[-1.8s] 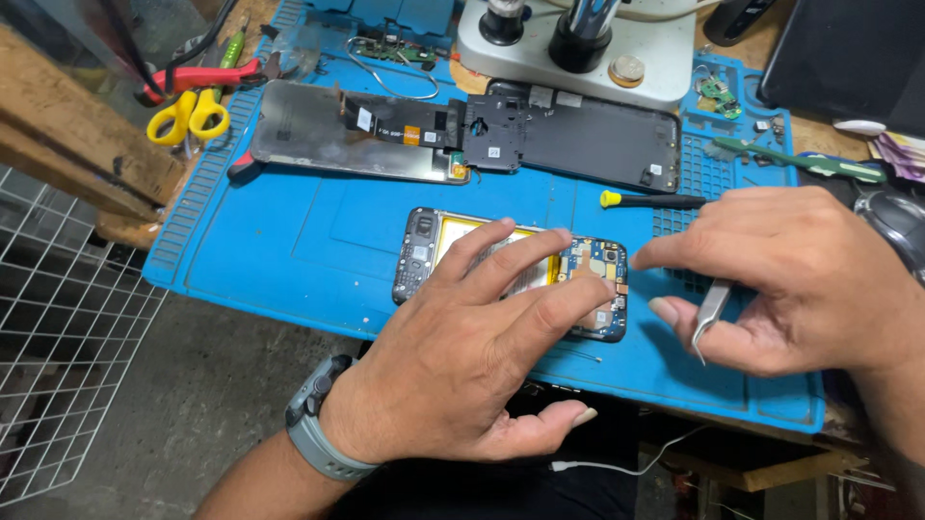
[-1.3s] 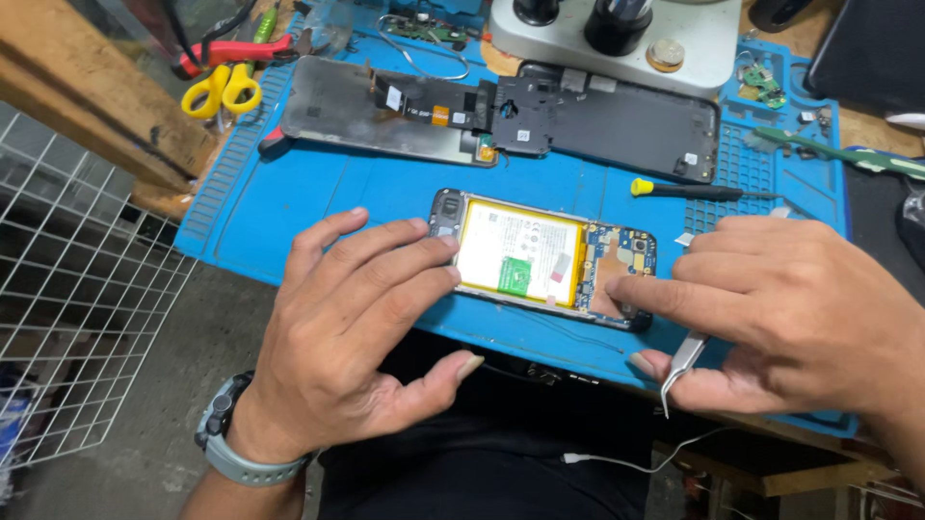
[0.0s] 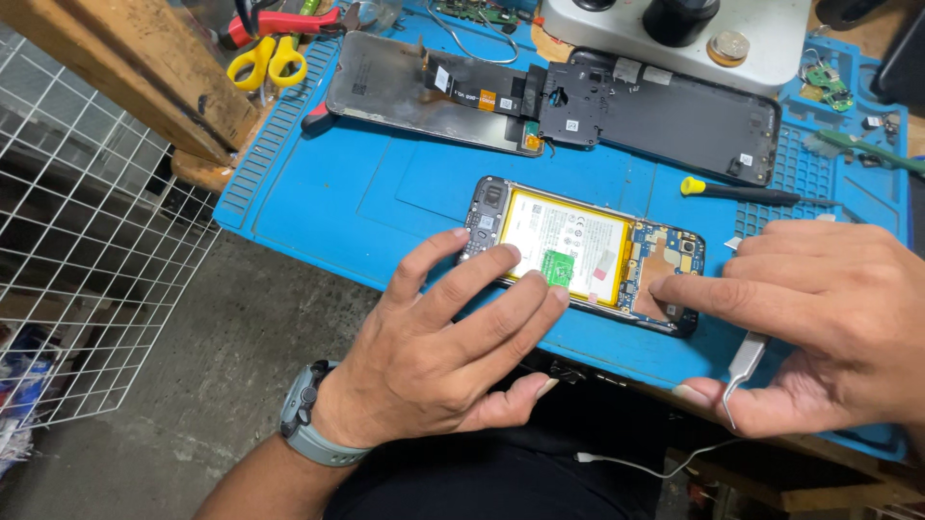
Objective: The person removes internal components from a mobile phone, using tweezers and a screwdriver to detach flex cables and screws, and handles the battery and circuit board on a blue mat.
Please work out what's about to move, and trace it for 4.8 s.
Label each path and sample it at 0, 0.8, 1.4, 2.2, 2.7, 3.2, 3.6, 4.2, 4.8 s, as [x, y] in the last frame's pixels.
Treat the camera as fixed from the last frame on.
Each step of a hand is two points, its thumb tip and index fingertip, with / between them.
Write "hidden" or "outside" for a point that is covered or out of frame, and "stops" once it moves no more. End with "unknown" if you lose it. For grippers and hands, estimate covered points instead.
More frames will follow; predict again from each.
curved metal tweezers: [746, 360] [744, 363] [757, 280] [744, 332] [751, 330] [768, 326] [764, 319] [753, 284] [726, 319]
left hand: [549, 384]/[556, 302] [592, 401]/[613, 320] [610, 395]/[650, 307] [609, 397]/[663, 314] [628, 404]/[656, 317] [631, 403]/[655, 317] [624, 404]/[654, 326] [632, 396]/[656, 319] [638, 394]/[660, 322]
right hand: [694, 377]/[670, 279] [694, 387]/[676, 286] [766, 299]/[731, 241] [703, 337]/[708, 313] [708, 341]/[705, 319] [706, 341]/[708, 317] [700, 344]/[708, 320] [775, 276]/[739, 262] [764, 336]/[751, 296]

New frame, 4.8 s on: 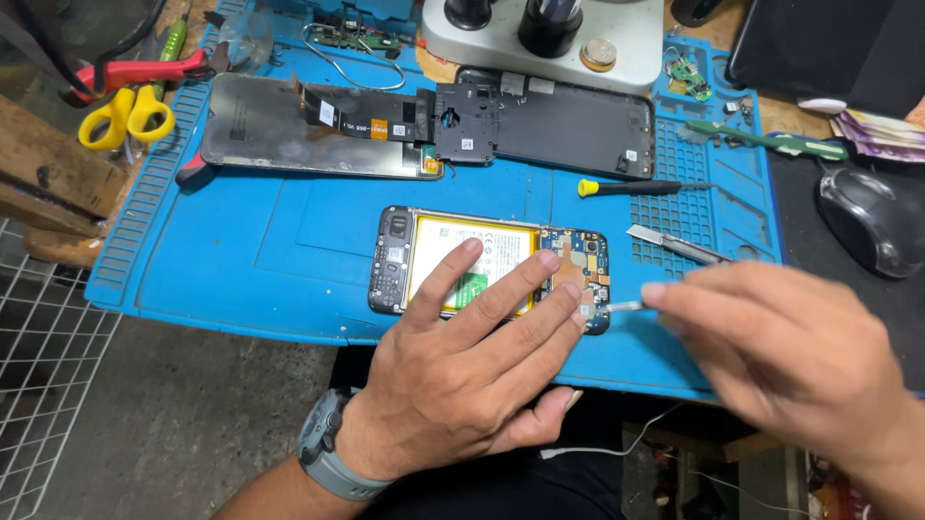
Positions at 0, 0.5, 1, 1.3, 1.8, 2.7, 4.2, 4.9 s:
curved metal tweezers: [633, 306] [640, 322] [637, 324] [651, 323] [648, 398] [668, 391] [672, 398] [571, 319]
left hand: [568, 391]/[576, 319] [569, 388]/[577, 316] [572, 390]/[577, 317] [575, 389]/[577, 320] [578, 390]/[573, 323] [580, 388]/[565, 335] [584, 389]/[587, 323] [409, 325]/[399, 246]
right hand: [668, 315]/[648, 282] [666, 329]/[669, 309] [664, 329]/[668, 310] [665, 321]/[681, 303] [617, 368]/[618, 330] [620, 350]/[622, 317] [619, 349]/[623, 322] [605, 332]/[610, 304]

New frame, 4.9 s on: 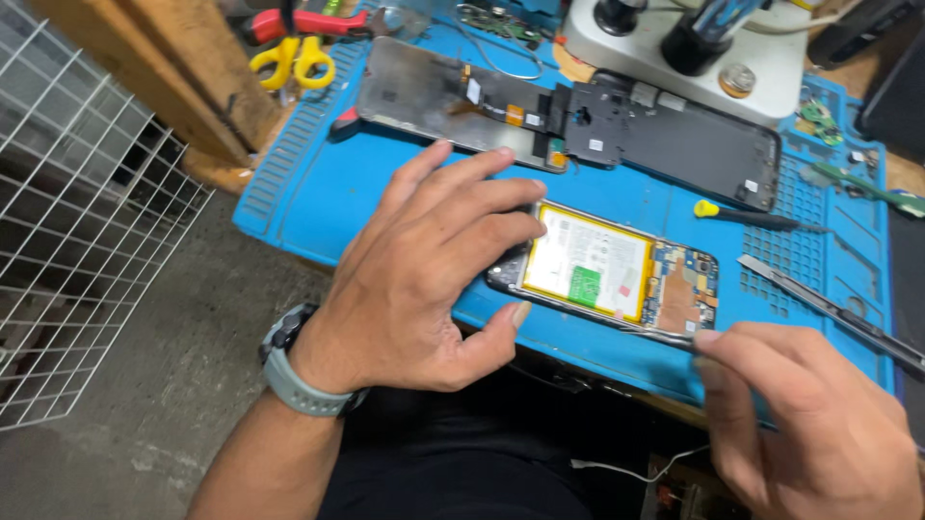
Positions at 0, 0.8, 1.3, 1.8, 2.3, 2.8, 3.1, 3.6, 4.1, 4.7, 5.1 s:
curved metal tweezers: [668, 337] [592, 311] [588, 309] [649, 323] [649, 325] [674, 339] [631, 324] [650, 333] [677, 347] [690, 361] [721, 367]
left hand: [519, 310]/[531, 233] [490, 304]/[507, 268] [492, 302]/[510, 262] [491, 304]/[513, 262] [490, 304]/[512, 263] [490, 301]/[510, 264] [492, 302]/[509, 262] [494, 302]/[506, 265] [490, 300]/[507, 263] [495, 300]/[502, 278] [512, 313]/[518, 264]
right hand: [699, 356]/[719, 329] [629, 336]/[633, 294] [620, 316]/[629, 299] [632, 337]/[600, 297] [629, 338]/[594, 299] [663, 360]/[625, 321] [678, 362]/[649, 328] [697, 383]/[675, 344] [718, 398]/[705, 360] [732, 408]/[719, 368] [746, 385]/[771, 366]

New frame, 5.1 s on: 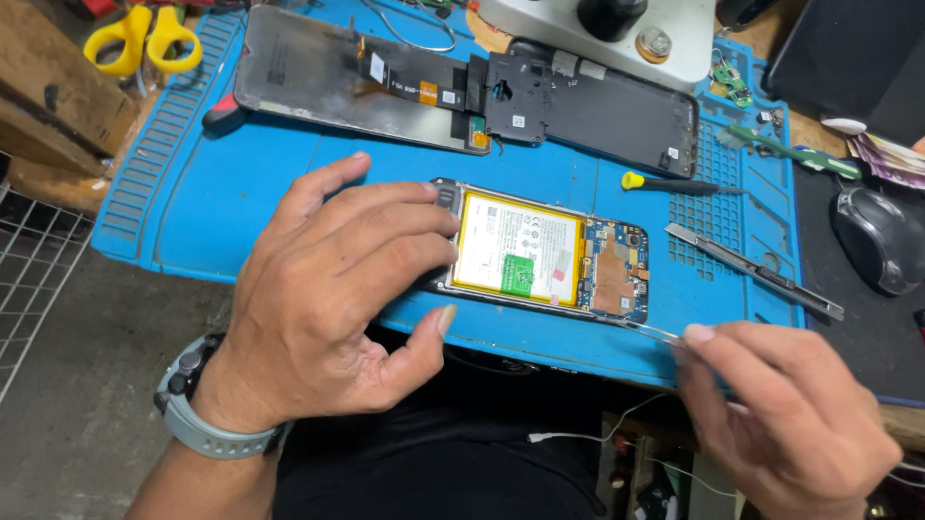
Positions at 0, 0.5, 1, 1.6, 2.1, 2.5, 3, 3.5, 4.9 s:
curved metal tweezers: [661, 334] [662, 338] [691, 356] [651, 322] [679, 337] [671, 361] [639, 328] [653, 319] [651, 319]
left hand: [450, 310]/[450, 257] [561, 380]/[590, 320] [582, 370]/[594, 322] [598, 384]/[591, 325] [593, 379]/[601, 317] [571, 364]/[597, 317] [572, 370]/[600, 313] [565, 368]/[603, 314] [573, 365]/[610, 311]
right hand: [684, 347]/[705, 327] [679, 349]/[689, 307] [715, 363]/[721, 326] [669, 344]/[682, 319] [684, 332]/[709, 332] [663, 344]/[717, 344] [638, 324]/[681, 320] [650, 325]/[681, 314] [645, 327]/[678, 321]

